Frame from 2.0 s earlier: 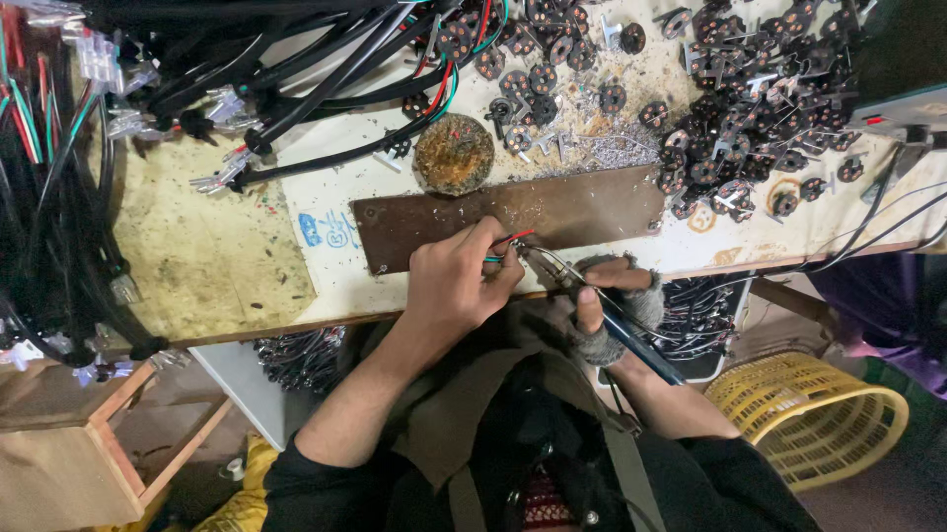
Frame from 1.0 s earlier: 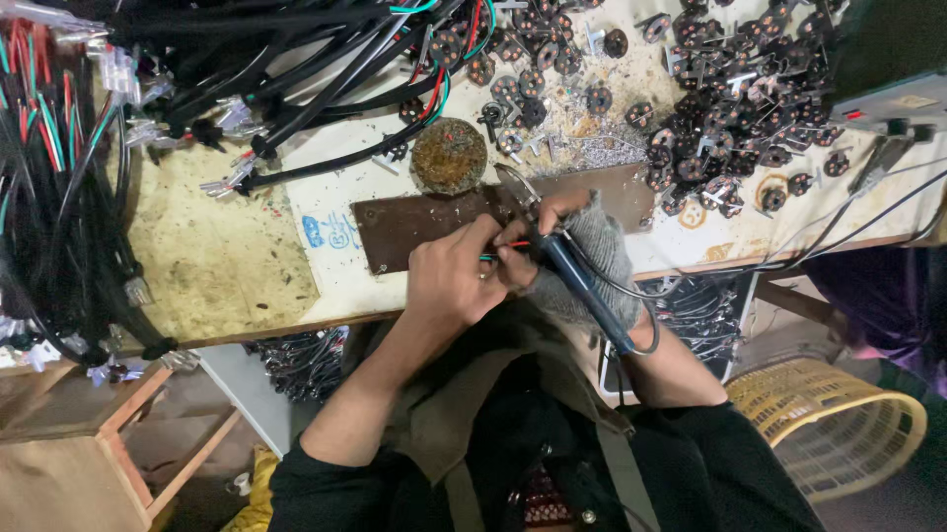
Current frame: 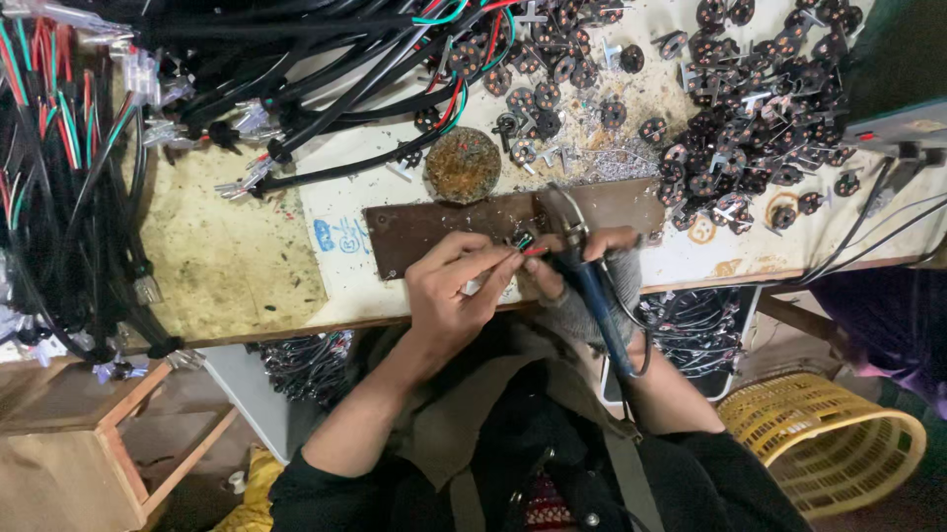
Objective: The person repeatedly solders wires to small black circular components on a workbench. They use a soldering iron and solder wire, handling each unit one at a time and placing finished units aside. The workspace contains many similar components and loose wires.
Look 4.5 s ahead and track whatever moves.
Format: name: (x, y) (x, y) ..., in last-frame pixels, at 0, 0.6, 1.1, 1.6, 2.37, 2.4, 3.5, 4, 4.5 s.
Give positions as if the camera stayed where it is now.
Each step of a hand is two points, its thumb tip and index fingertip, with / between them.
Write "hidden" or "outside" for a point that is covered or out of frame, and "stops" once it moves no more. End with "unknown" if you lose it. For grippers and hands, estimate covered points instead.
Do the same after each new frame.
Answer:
soldering iron with blue handle: (590, 282) (601, 252) (586, 272) (591, 281) (567, 282) (568, 282) (567, 329) (562, 329) (578, 321)
black cable with red and green wires: (473, 275) (473, 289) (447, 278) (436, 269) (458, 280) (457, 280) (463, 271) stops
small black round component: (522, 241) (522, 255) (500, 256) (492, 264) (508, 253) stops
left hand: (514, 260)/(508, 249) (513, 275)/(510, 267) (482, 247)/(482, 249) (483, 241)/(472, 257) (510, 275)/(502, 274) (508, 274)/(499, 274) (509, 254)/(493, 264) (506, 256)/(488, 267) (504, 260)/(487, 265)
right hand: (529, 264)/(568, 248) (533, 256)/(581, 214) (513, 264)/(522, 255) (530, 278)/(576, 239) (521, 277)/(558, 252) (522, 279)/(557, 254) (540, 308)/(554, 304) (545, 309)/(555, 309) (551, 296)/(561, 293)

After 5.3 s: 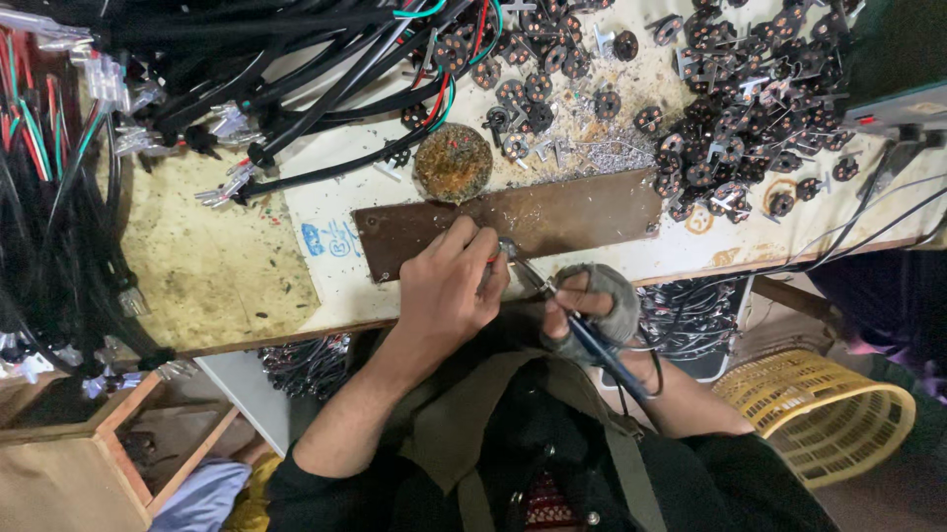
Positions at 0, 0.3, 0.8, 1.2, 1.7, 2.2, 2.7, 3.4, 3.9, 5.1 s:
soldering iron with blue handle: (577, 324) (597, 315) (600, 315) (598, 314) (603, 312) (708, 218) (637, 217) (612, 272) (632, 252) (584, 282)
right hand: (553, 304)/(567, 300) (566, 290)/(579, 278) (567, 282)/(583, 271) (560, 280)/(574, 272) (565, 281)/(581, 273) (670, 159)/(695, 159) (634, 171)/(635, 176) (624, 254)/(608, 216) (612, 208)/(618, 202) (530, 253)/(575, 239)

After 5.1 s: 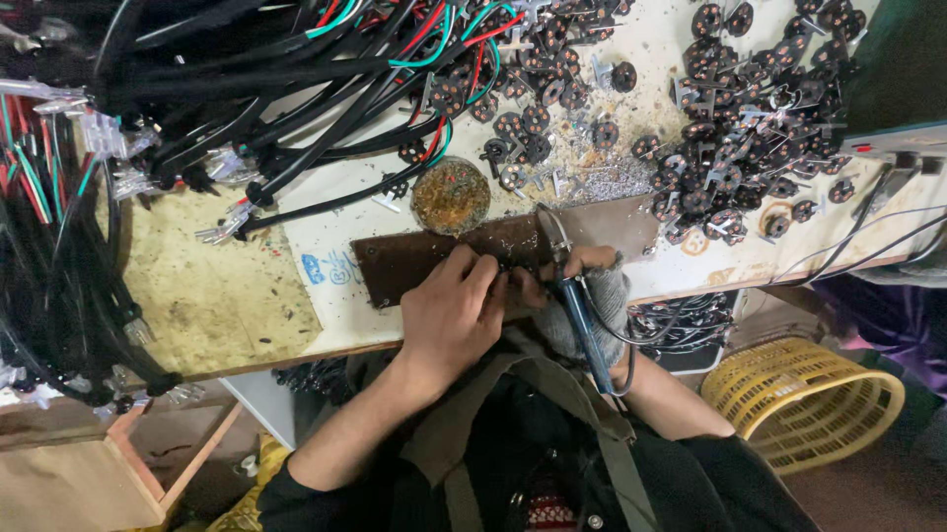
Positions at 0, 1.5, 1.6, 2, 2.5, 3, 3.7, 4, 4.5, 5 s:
soldering iron with blue handle: (577, 304) (585, 297) (581, 300) (593, 286) (592, 281) (587, 291) (585, 287) (601, 297) (578, 313) (590, 337)
black cable with red and green wires: (459, 299) (297, 133) stops
black cable with red and green wires: hidden hidden (248, 346) (441, 342) (482, 333) (461, 322) (457, 322) (404, 277) (459, 306) (463, 299)
left hand: (500, 284)/(488, 277) outside (269, 319)/(264, 315) (480, 341)/(484, 334) (531, 296)/(535, 333) (498, 284)/(495, 278) (507, 290)/(497, 285) (444, 239)/(431, 235) (511, 281)/(496, 273) (512, 281)/(499, 277)
right hand: (525, 275)/(567, 263) (548, 271)/(580, 254) (539, 286)/(562, 263) (539, 275)/(586, 251) (535, 274)/(584, 248) (528, 289)/(582, 253) (527, 281)/(576, 253) (550, 266)/(597, 253) (551, 293)/(592, 263) (565, 316)/(580, 300)

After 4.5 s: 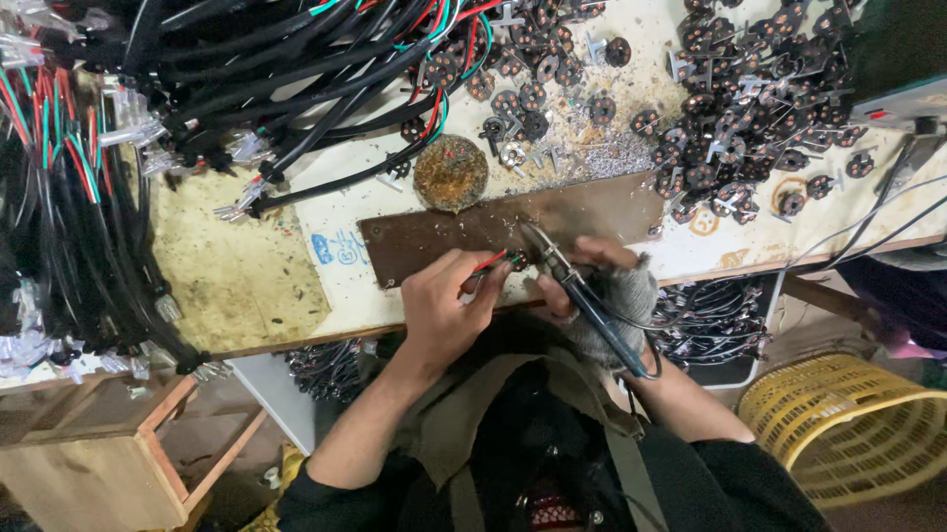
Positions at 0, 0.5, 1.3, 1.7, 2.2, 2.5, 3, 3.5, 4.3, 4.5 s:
soldering iron with blue handle: (580, 299) (593, 323) (595, 323) (571, 331) (593, 322) (598, 324) (587, 329) (603, 315) (563, 321) (575, 321)
right hand: (552, 279)/(592, 247) (568, 303)/(581, 285) (574, 286)/(586, 276) (542, 310)/(550, 307) (572, 286)/(589, 276) (572, 276)/(581, 277) (559, 301)/(571, 293) (573, 282)/(592, 273) (552, 315)/(526, 299) (556, 311)/(534, 295)

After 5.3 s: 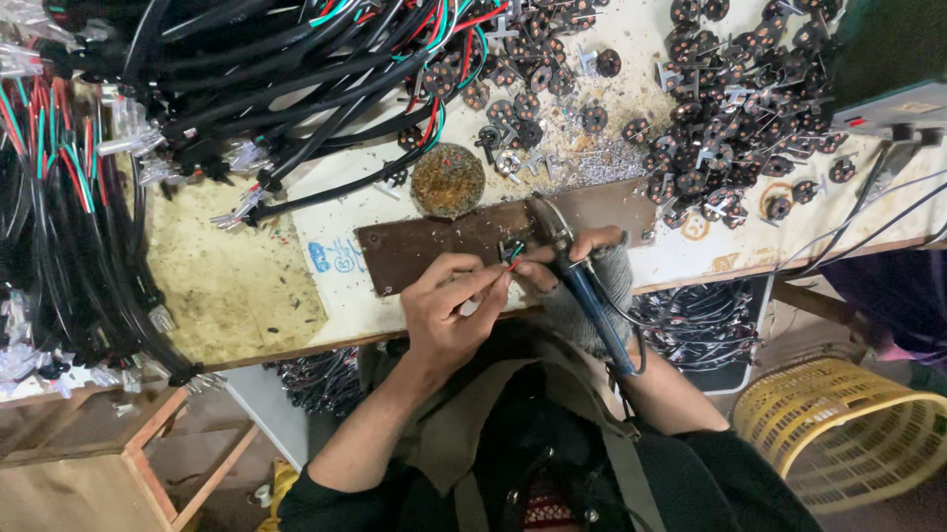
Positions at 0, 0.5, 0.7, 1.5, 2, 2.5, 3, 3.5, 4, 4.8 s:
soldering iron with blue handle: (583, 287) (586, 282) (584, 286) (570, 304) (573, 304) (578, 305) (567, 338) (569, 337) (585, 334) (601, 317)
small black round component: (512, 250) (515, 272) (507, 286) (507, 264) (506, 269) (505, 265) stops
left hand: (504, 278)/(502, 265) (507, 278)/(506, 266) (483, 262)/(484, 258) (484, 264)/(478, 275) (494, 284)/(491, 282) (509, 271)/(493, 279) (506, 270)/(490, 278) (507, 270)/(488, 272) stops
right hand: (528, 264)/(573, 250) (525, 263)/(574, 243) (524, 262)/(573, 244) (509, 291)/(560, 269) (520, 286)/(559, 260) (547, 281)/(574, 264) (548, 312)/(565, 324) (541, 316)/(552, 316) (553, 330)/(555, 312) (559, 291)/(570, 289)

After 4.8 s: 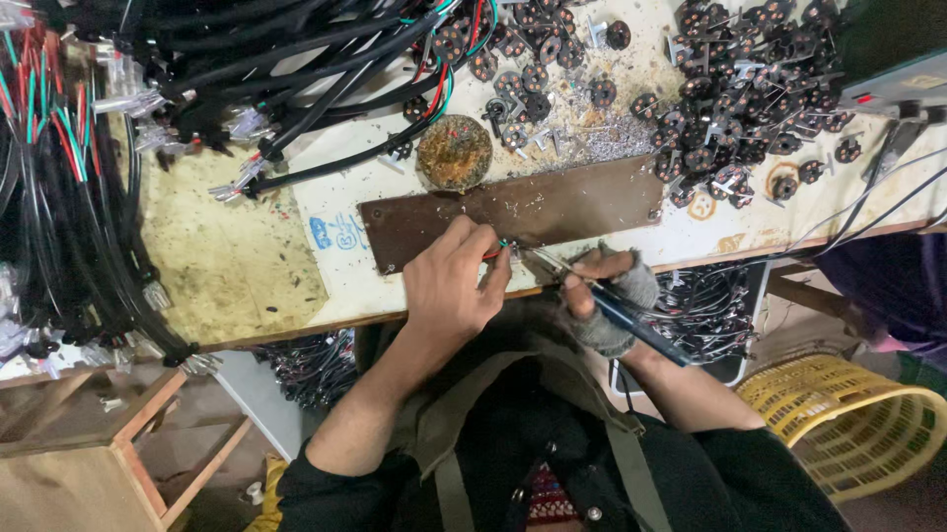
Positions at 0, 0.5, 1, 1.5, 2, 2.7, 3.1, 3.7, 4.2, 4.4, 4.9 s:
soldering iron with blue handle: (604, 301) (602, 299) (597, 260) (685, 162) (633, 222) (566, 275) (642, 209) (583, 265) (574, 270) stops
black cable with red and green wires: (463, 269) (460, 267) (458, 264) (457, 263) (459, 261) (459, 266) (460, 261) (458, 267) (443, 282) (387, 318) (293, 64)
small black round component: (507, 244) (506, 244) (505, 241) (504, 243) (506, 242) (507, 244) (506, 239) (503, 243) (506, 245) (506, 247) (484, 64)
small black round component: hidden hidden hidden hidden hidden (617, 197) (587, 189) (527, 240) (525, 246) (528, 243) (515, 241)
left hand: (507, 252)/(490, 253) (507, 254)/(489, 250) (506, 251)/(487, 253) (506, 254)/(486, 260) (508, 253)/(487, 259) (506, 252)/(487, 251) (509, 245)/(492, 252) (508, 252)/(489, 255) (494, 253)/(452, 236) (443, 305)/(430, 283) (159, 254)/(121, 278)
right hand: (561, 276)/(572, 274) (571, 275)/(590, 269) (564, 269)/(564, 241) (647, 112)/(679, 93) (610, 201)/(632, 168) (572, 242)/(566, 221) (578, 198)/(632, 154) (525, 244)/(575, 221) (523, 246)/(567, 228) (525, 245)/(573, 223) (517, 246)/(566, 230)

